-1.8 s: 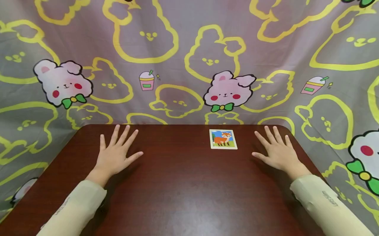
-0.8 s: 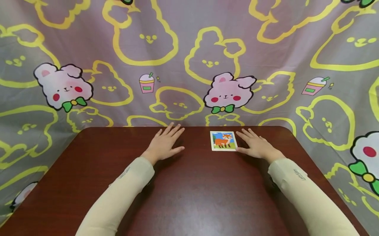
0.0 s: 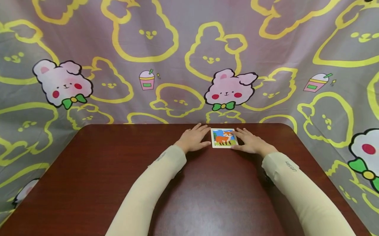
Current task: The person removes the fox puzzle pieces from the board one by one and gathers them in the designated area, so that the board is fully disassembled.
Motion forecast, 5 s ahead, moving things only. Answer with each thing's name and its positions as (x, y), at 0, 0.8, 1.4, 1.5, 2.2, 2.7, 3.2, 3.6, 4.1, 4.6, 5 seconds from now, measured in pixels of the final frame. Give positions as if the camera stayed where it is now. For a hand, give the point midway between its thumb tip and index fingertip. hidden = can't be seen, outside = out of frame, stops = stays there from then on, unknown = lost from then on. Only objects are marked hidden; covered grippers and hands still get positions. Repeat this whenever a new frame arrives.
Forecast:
wooden fox puzzle board: (224, 138) (225, 138) (224, 139) (223, 140) (217, 145) (214, 147) (208, 152) (206, 157) (204, 164) (202, 170) (200, 177)
puzzle piece with sky and green tree: (217, 132) (217, 133) (217, 134) (216, 134) (210, 139) (206, 141) (201, 146) (199, 150) (196, 156) (193, 163) (191, 168)
puzzle piece with blue sky and fox ear: (224, 132) (224, 133) (223, 134) (223, 134) (217, 139) (214, 141) (208, 146) (206, 150) (203, 156) (201, 163) (199, 167)
puzzle piece with orange fox face: (230, 133) (230, 133) (230, 134) (229, 134) (224, 139) (220, 141) (215, 146) (213, 150) (210, 157) (209, 163) (207, 168)
left hand: (210, 135) (216, 136) (215, 138) (214, 139) (207, 143) unknown
right hand: (232, 139) (231, 140) (230, 141) (230, 142) (224, 147) (221, 150) (217, 155) (216, 160) (214, 168) (212, 174) (211, 180)

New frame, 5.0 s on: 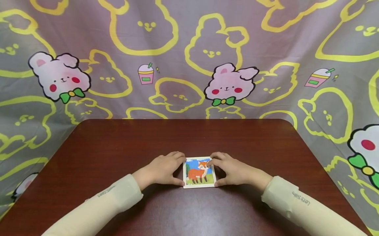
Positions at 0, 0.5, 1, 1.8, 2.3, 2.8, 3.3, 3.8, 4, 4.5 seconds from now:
wooden fox puzzle board: (199, 172) (198, 178) stops
puzzle piece with sky and green tree: (190, 164) (190, 169) stops
puzzle piece with blue sky and fox ear: (198, 163) (198, 169) stops
puzzle piece with orange fox face: (207, 164) (207, 169) (206, 172) hidden hidden hidden hidden hidden hidden (205, 170)
left hand: (186, 172) (185, 179) stops
right hand: (210, 176) (210, 182) (206, 180) (189, 174) (188, 174) (189, 173) (188, 171) (188, 170) (187, 170) (187, 167)

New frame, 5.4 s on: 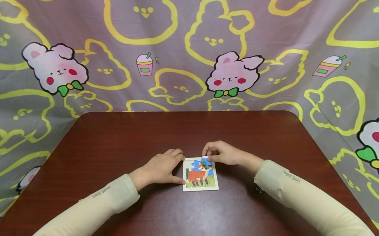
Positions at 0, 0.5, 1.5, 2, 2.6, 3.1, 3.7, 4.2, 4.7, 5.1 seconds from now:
puzzle piece with sky and green tree: (206, 161) (218, 157) (222, 149) stops
right hand: (205, 159) (217, 154) (221, 147) (223, 147) (224, 145) (207, 155) (196, 164) stops

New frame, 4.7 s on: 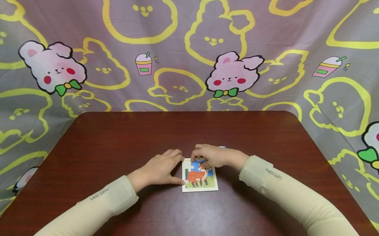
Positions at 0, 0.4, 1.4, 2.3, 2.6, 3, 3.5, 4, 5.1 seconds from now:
puzzle piece with blue sky and fox ear: (197, 165) (197, 164) (197, 164) (199, 163) (200, 162) (203, 159) (213, 155) (224, 152) (234, 150)
right hand: (196, 166) (196, 167) (195, 165) (197, 164) (198, 162) (202, 159) (210, 155) (221, 152) (233, 147)

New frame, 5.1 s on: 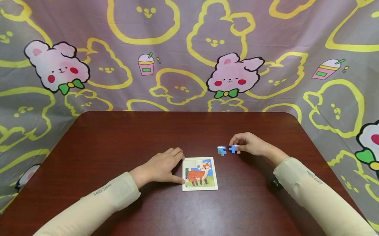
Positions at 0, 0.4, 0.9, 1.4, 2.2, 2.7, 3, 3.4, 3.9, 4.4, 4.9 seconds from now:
right hand: (233, 148) (233, 147) (233, 147) (230, 148) (206, 163) (204, 167) stops

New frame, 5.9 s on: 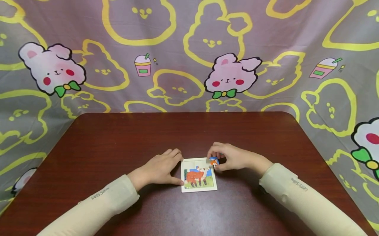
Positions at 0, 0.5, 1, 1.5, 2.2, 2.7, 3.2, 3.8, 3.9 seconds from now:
puzzle piece with orange fox face: (214, 162) (225, 159) (237, 156) (244, 151) (245, 150) stops
right hand: (211, 165) (222, 160) (234, 157) (242, 153) (243, 151) (243, 151) (234, 150) (211, 160) (208, 162)

